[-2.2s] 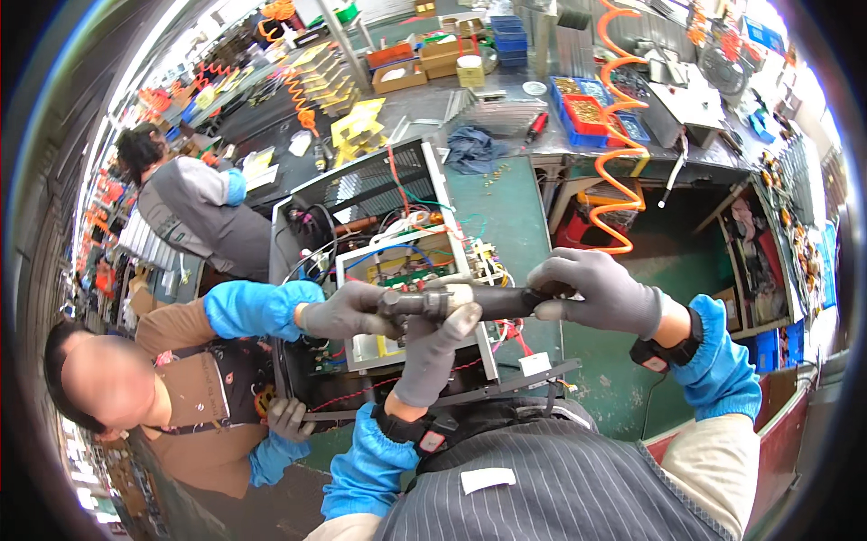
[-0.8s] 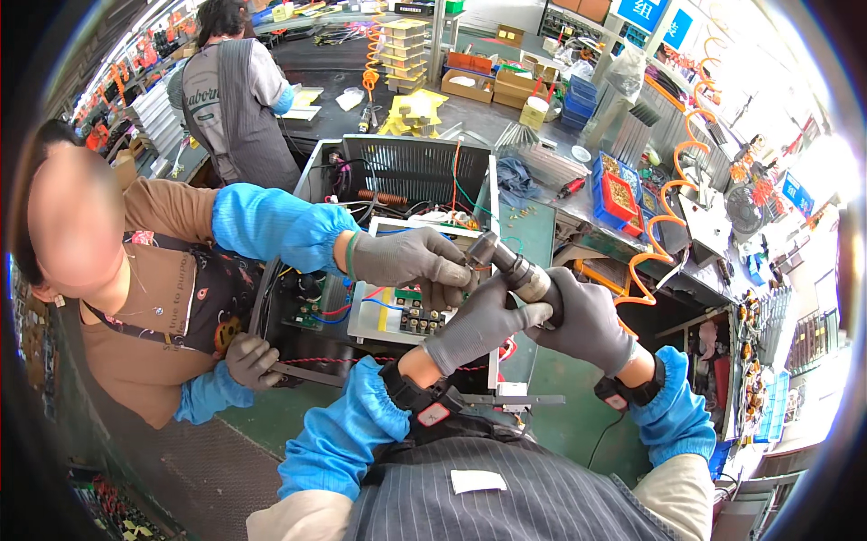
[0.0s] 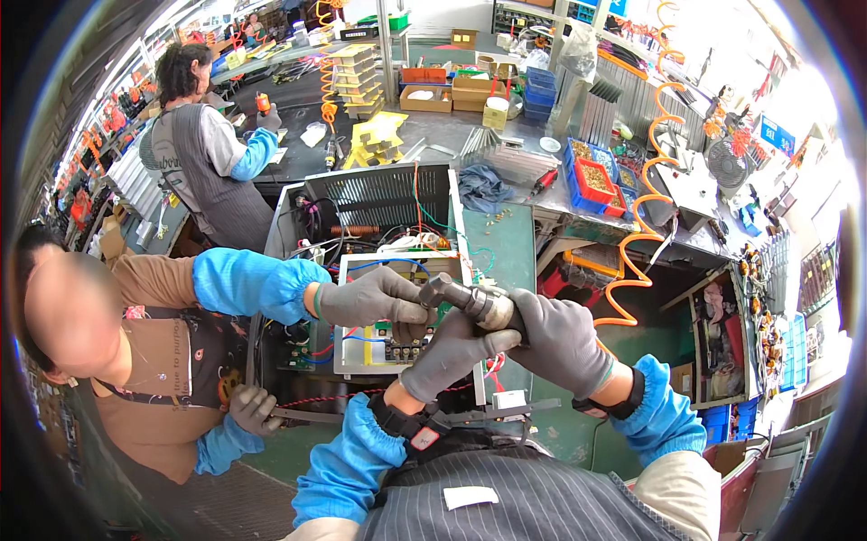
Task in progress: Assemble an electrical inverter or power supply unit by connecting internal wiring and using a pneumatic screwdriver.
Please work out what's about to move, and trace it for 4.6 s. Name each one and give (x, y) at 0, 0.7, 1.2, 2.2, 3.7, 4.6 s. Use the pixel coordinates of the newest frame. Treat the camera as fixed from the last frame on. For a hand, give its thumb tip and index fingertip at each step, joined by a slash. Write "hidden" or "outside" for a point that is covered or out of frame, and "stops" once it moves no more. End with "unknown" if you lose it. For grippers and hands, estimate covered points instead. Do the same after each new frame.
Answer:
black pneumatic angle screwdriver: (499, 312) (495, 337) (496, 311) (495, 305) (486, 308) (482, 308)
left hand: (517, 341)/(509, 303) (501, 367)/(500, 312) (508, 332)/(499, 304) (509, 303)/(506, 309) (493, 306)/(495, 303) (494, 308)/(489, 309)
right hand: (505, 339)/(517, 301) (515, 341)/(517, 301) (515, 350)/(524, 296) (494, 348)/(518, 311) (485, 351)/(509, 312) (486, 350)/(505, 316)

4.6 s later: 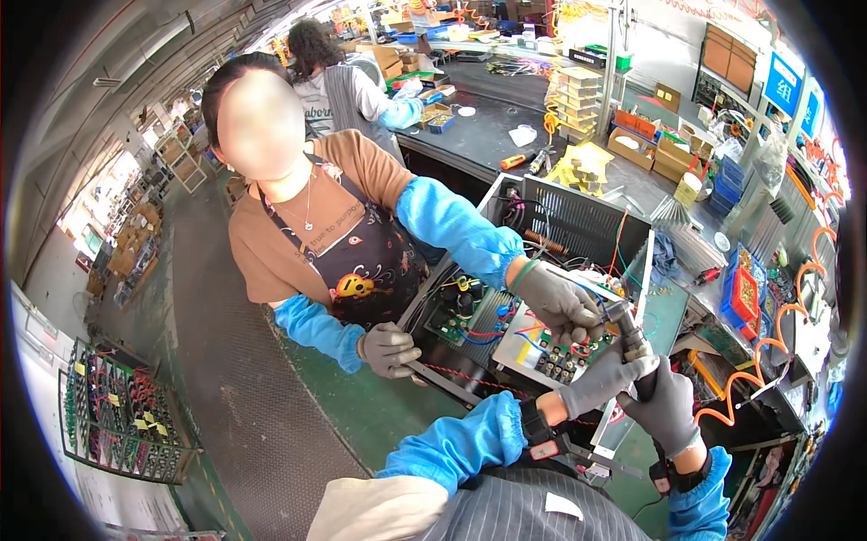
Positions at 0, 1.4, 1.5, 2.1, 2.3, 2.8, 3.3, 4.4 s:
black pneumatic angle screwdriver: (639, 358) (652, 365) (654, 363) (657, 354) (661, 352) (646, 371) (670, 381) (647, 351)
left hand: (652, 362)/(645, 362) (649, 331)/(652, 343) (647, 328)/(650, 343) (648, 321)/(646, 337) (654, 351)/(657, 342) (650, 355)/(649, 354) (620, 427)/(630, 428) (672, 511)/(703, 455)
right hand: (622, 397)/(652, 374) (692, 369)/(670, 360) (700, 369)/(677, 360) (661, 414)/(683, 372) (666, 417)/(679, 380) (654, 423)/(689, 382) (664, 420)/(689, 383) (643, 424)/(664, 391)

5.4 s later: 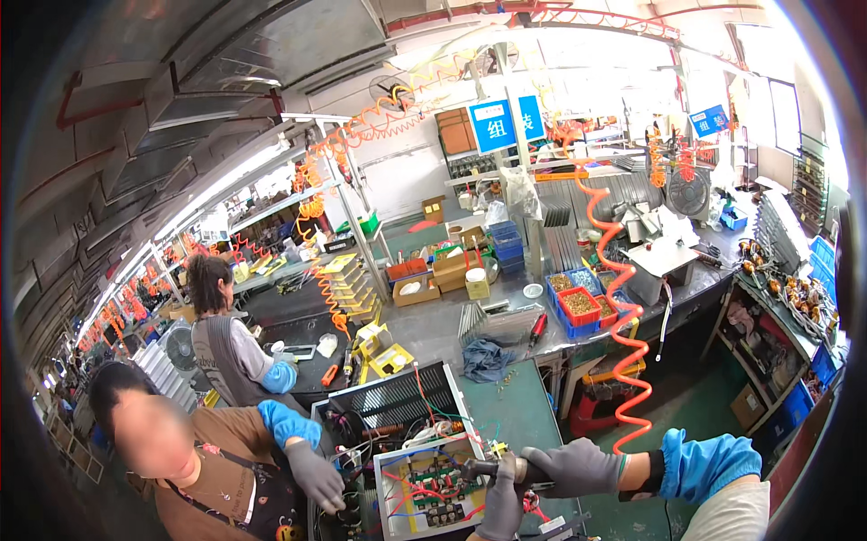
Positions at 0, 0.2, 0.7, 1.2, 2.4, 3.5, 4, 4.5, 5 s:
black pneumatic angle screwdriver: (526, 471) (541, 474) (564, 445) (552, 443) (439, 447) (385, 444) (386, 481) (400, 481) (400, 484)
left hand: (498, 460)/(519, 470) (529, 465)/(538, 474) (567, 431)/(577, 434) (558, 429)/(565, 436) (434, 468)/(466, 475) (399, 478)/(392, 459) (365, 462)/(366, 456) (386, 464)/(386, 461) (390, 468)/(391, 460)
right hand: (534, 494)/(530, 457) (544, 493)/(550, 464) (576, 469)/(578, 438) (566, 470)/(569, 437) (435, 442)/(433, 427) (374, 441)/(367, 431) (385, 488)/(386, 485) (397, 499)/(384, 485) (395, 499)/(377, 479)

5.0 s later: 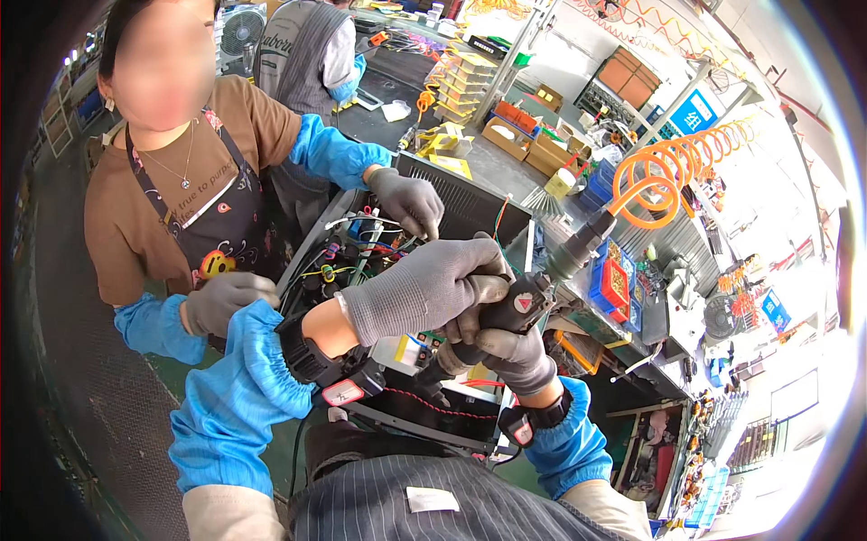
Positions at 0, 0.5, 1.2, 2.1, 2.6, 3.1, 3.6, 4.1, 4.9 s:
black pneumatic angle screwdriver: (493, 322) (483, 332) (482, 332) (453, 291) (371, 302) (368, 304) (359, 303) (360, 301) (368, 299)
left hand: (495, 293)/(494, 283) (486, 295)/(487, 284) (489, 292)/(488, 287) (411, 326)/(413, 293) (356, 338)/(358, 306) (360, 346)/(351, 317) (359, 335)/(349, 303) (357, 334)/(346, 302) (360, 344)/(353, 322)
right hand: (483, 340)/(462, 294) (473, 349)/(459, 321) (475, 353)/(457, 324) (452, 288)/(445, 202) (358, 311)/(350, 260) (350, 325)/(334, 283) (346, 313)/(330, 272) (347, 308)/(333, 269) (350, 303)/(339, 271)

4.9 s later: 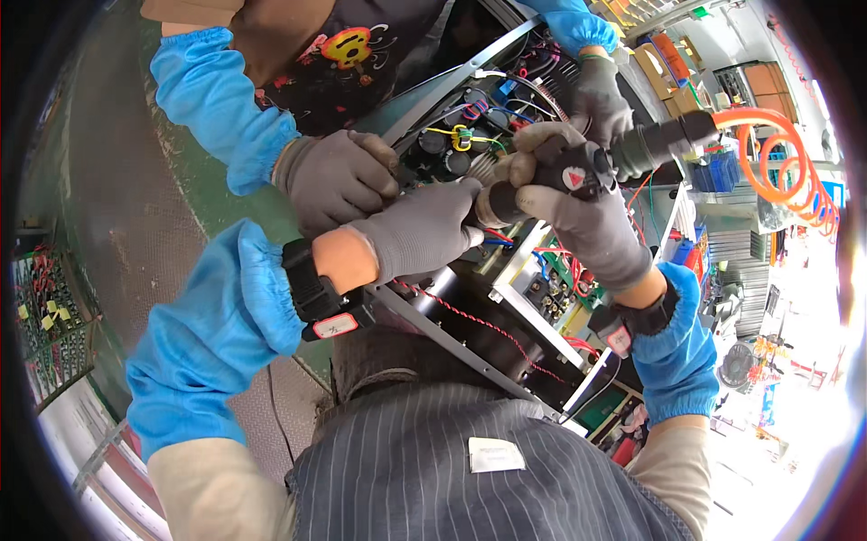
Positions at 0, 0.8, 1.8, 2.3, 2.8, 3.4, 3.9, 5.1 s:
black pneumatic angle screwdriver: (526, 192) (525, 196) (526, 179) (516, 194) (471, 211) (474, 224) (522, 203) (529, 202)
left hand: (478, 238)/(474, 202) (475, 248)/(478, 219) (465, 250)/(451, 228) (479, 248)/(465, 230) (385, 243)/(374, 220) (366, 248)/(364, 220) (481, 250)/(474, 217) (490, 243)/(472, 230)
right hand: (525, 200)/(516, 143) (539, 211)/(520, 147) (567, 169)/(532, 117) (558, 203)/(530, 151) (508, 284)/(494, 211) (543, 275)/(545, 212) (503, 231)/(496, 173) (496, 218)/(512, 159)

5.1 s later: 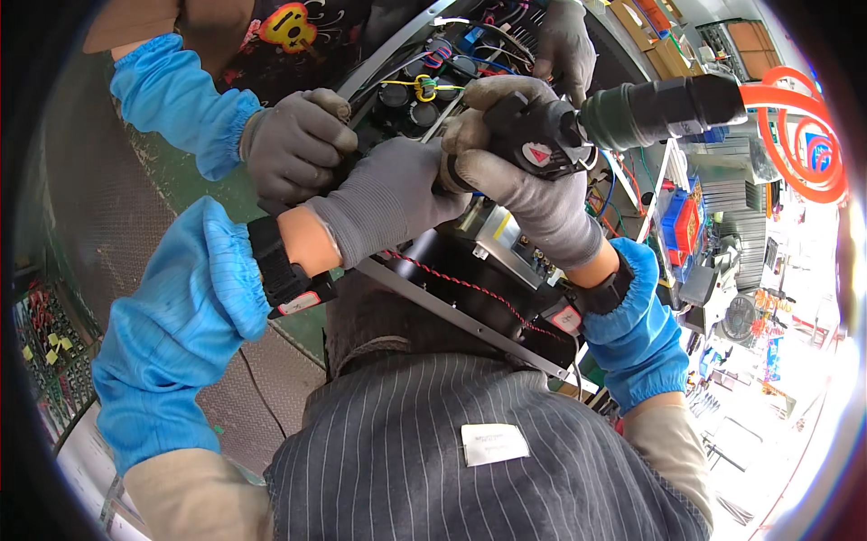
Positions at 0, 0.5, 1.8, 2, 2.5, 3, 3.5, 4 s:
black pneumatic angle screwdriver: (499, 149) (495, 142) (499, 169) (495, 165) (500, 151) (497, 143) stops
right hand: (456, 165)/(468, 99) (456, 156)/(467, 86) (546, 259)/(508, 80) (506, 240)/(496, 92) (454, 190)/(458, 97) (448, 179)/(459, 92) (444, 167)/(458, 87) (452, 174)/(461, 82)

